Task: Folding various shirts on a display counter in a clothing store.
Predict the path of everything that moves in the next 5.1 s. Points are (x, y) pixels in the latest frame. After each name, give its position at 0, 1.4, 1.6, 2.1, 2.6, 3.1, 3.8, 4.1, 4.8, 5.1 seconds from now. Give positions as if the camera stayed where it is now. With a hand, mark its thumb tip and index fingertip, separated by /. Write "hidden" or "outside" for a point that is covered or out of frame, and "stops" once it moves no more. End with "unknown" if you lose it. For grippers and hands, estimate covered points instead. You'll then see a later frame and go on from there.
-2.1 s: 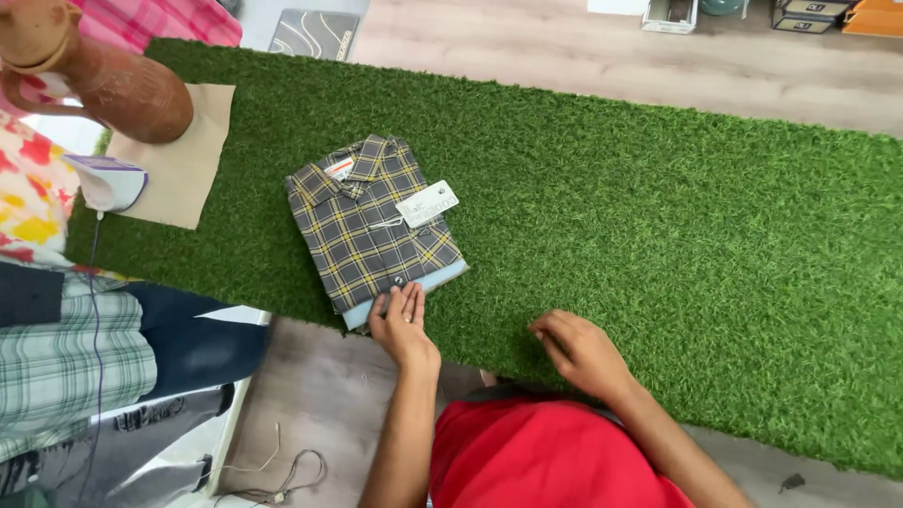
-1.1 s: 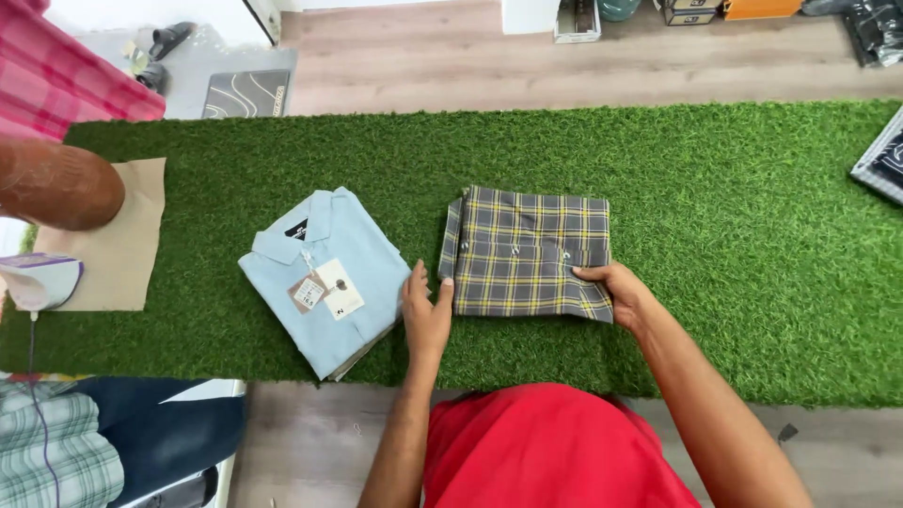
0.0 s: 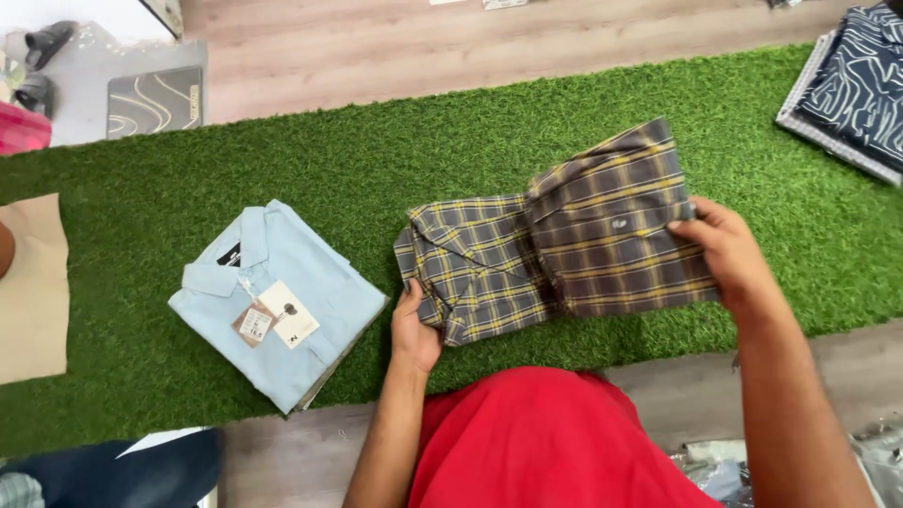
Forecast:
gray and yellow plaid shirt: (543, 247) (583, 243) (561, 248) (560, 246) (549, 245) (557, 251) (559, 215) (559, 214) (551, 175) (570, 186)
left hand: (412, 278)/(426, 264) (378, 282)/(360, 261) (346, 288)/(324, 269) (437, 247)/(417, 229) (462, 226)/(449, 213) (458, 216)/(451, 213) (445, 196)/(409, 164) (469, 312)/(440, 258) (430, 229)/(446, 196) (428, 272)/(410, 247)
right hand: (674, 226)/(662, 207) (753, 216)/(765, 207) (737, 214)/(748, 204) (732, 210)/(753, 208) (709, 213)/(719, 208) (709, 214)/(698, 203) (595, 181)/(594, 181) (703, 226)/(726, 204) (732, 135)/(705, 149) (771, 172)/(754, 206)

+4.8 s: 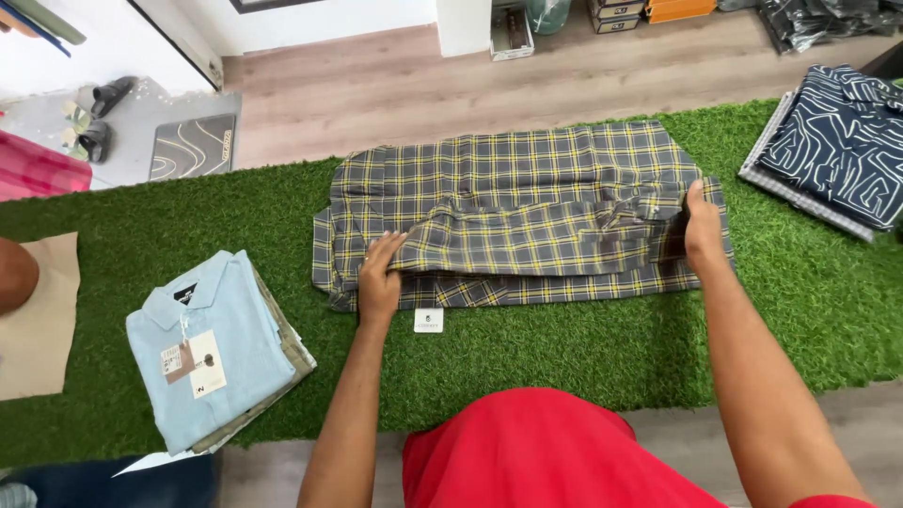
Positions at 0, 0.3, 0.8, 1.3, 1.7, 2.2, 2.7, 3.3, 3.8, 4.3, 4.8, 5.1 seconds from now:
gray and yellow plaid shirt: (519, 219) (518, 237) (534, 252) (536, 254) (545, 264) (547, 266) (539, 270) (543, 266) (549, 293) (547, 270) stops
left hand: (394, 269)/(409, 238) (364, 318)/(350, 293) (374, 413)/(382, 406) (364, 416)/(372, 424) (370, 404)/(372, 414) (408, 297)/(386, 267) (380, 318)/(356, 297) (396, 400)/(394, 409) (373, 425)/(380, 426) (382, 358)/(388, 368) (399, 324)/(403, 322) (421, 357)/(408, 329)
right hand: (708, 184)/(683, 196) (737, 226)/(723, 261) (710, 325)/(729, 323) (716, 328)/(721, 330) (728, 327)/(736, 334) (478, 310)/(477, 267) (711, 258)/(754, 238) (735, 333)/(742, 335) (787, 367)/(774, 384) (770, 321)/(745, 317) (698, 298)/(673, 303) (523, 361)/(522, 334)

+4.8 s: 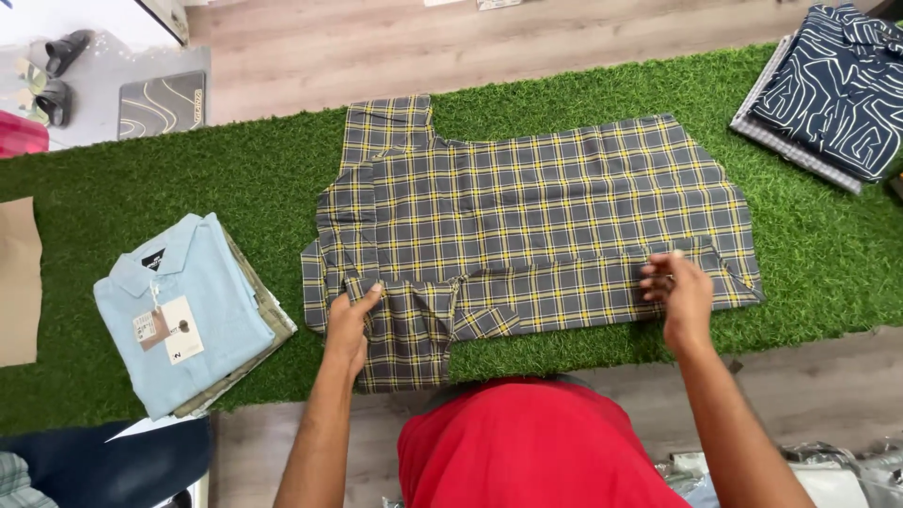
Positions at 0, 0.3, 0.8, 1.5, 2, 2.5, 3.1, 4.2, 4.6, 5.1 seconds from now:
gray and yellow plaid shirt: (531, 236) (531, 231) (531, 229) (514, 230) (526, 234) (528, 231) (528, 233) (512, 233) (523, 264) (521, 264)
left hand: (377, 291)/(382, 289) (402, 325)/(388, 297) (394, 301)/(390, 287) (378, 274)/(390, 267) (352, 313)/(358, 308) (441, 263)/(430, 232) (427, 242)/(411, 218) (357, 159)/(361, 157) (379, 256)/(373, 254) (387, 298)/(395, 284)
right hand: (677, 254)/(652, 261) (504, 323)/(503, 296) (509, 320)/(512, 315) (593, 310)/(597, 310) (626, 223)/(641, 197) (467, 269)/(473, 229) (615, 195)/(654, 170) (644, 166)/(635, 158) (649, 255)/(641, 235) (463, 255)/(465, 218)

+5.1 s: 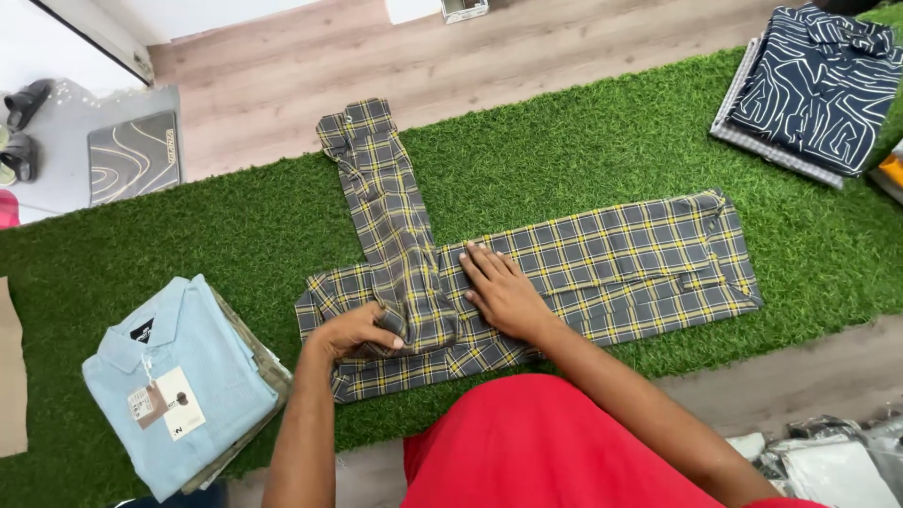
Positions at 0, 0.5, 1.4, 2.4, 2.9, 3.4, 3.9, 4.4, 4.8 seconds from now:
gray and yellow plaid shirt: (525, 294) (524, 295) (533, 304) (540, 296) (532, 294) (524, 301) (475, 308) (464, 308) (464, 307)
left hand: (393, 341)/(399, 324) (401, 325)/(408, 316) (420, 349)/(414, 347) (453, 318)/(427, 286) (460, 319)/(421, 280) (510, 323)/(484, 284) (509, 284)/(509, 274) (526, 293)/(503, 259) (527, 293)/(492, 256)
right hand: (467, 292)/(464, 254) (594, 228)/(608, 208) (660, 221)/(617, 195) (573, 283)/(585, 253) (678, 223)/(733, 210) (679, 254)/(698, 231) (547, 300)/(548, 268) (558, 269)/(568, 234) (594, 258)/(614, 251)

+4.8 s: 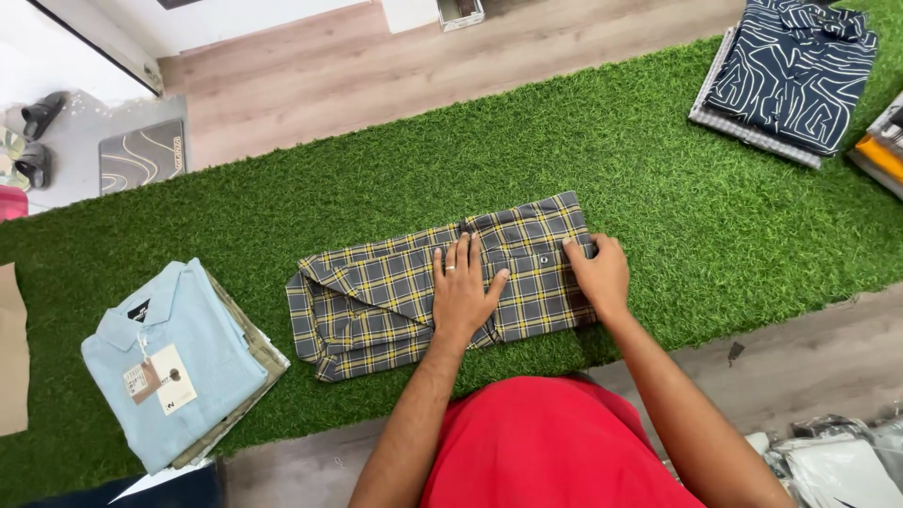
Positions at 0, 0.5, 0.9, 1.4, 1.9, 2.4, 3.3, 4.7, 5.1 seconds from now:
gray and yellow plaid shirt: (444, 286) (469, 284) (410, 295) (412, 295) (487, 250) (531, 244) (525, 251) (797, 63) (754, 78)
left hand: (504, 272)/(471, 237) (471, 274)/(475, 270) (365, 312)/(349, 292) (381, 343)/(357, 325) (411, 298)/(362, 252) (481, 277)/(470, 277) (488, 284)/(479, 268) (746, 73)/(738, 73) (723, 130)/(699, 116)
right hand: (571, 239)/(592, 233) (561, 245)/(585, 242) (402, 323)/(402, 289) (396, 320)/(394, 277) (497, 276)/(502, 261) (571, 297)/(587, 277) (535, 253)/(542, 229) (859, 86)/(862, 76) (857, 103)/outside

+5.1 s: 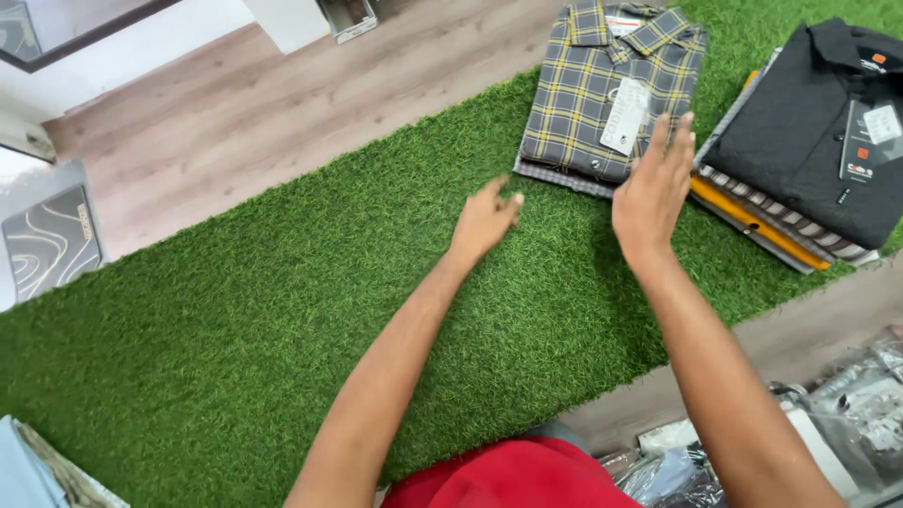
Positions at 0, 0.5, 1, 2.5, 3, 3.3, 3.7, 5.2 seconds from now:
light blue shirt: (23, 473) (23, 473) (23, 473) (255, 353) (281, 356) (261, 362) (294, 354) (345, 322)
left hand: (520, 196)/(506, 176) (318, 406)/(327, 394) outside (92, 482)/(68, 464) (132, 443)/(170, 417) (104, 470)/(147, 435) (87, 481)/(130, 448) (178, 370)/(170, 365)
right hand: (640, 159)/(671, 114) (415, 366)/(411, 348) (241, 495)/(239, 480) (237, 399)/(258, 370) (136, 458)/(172, 411) (202, 419)/(213, 400) (376, 351)/(389, 325) (430, 277)/(462, 250)

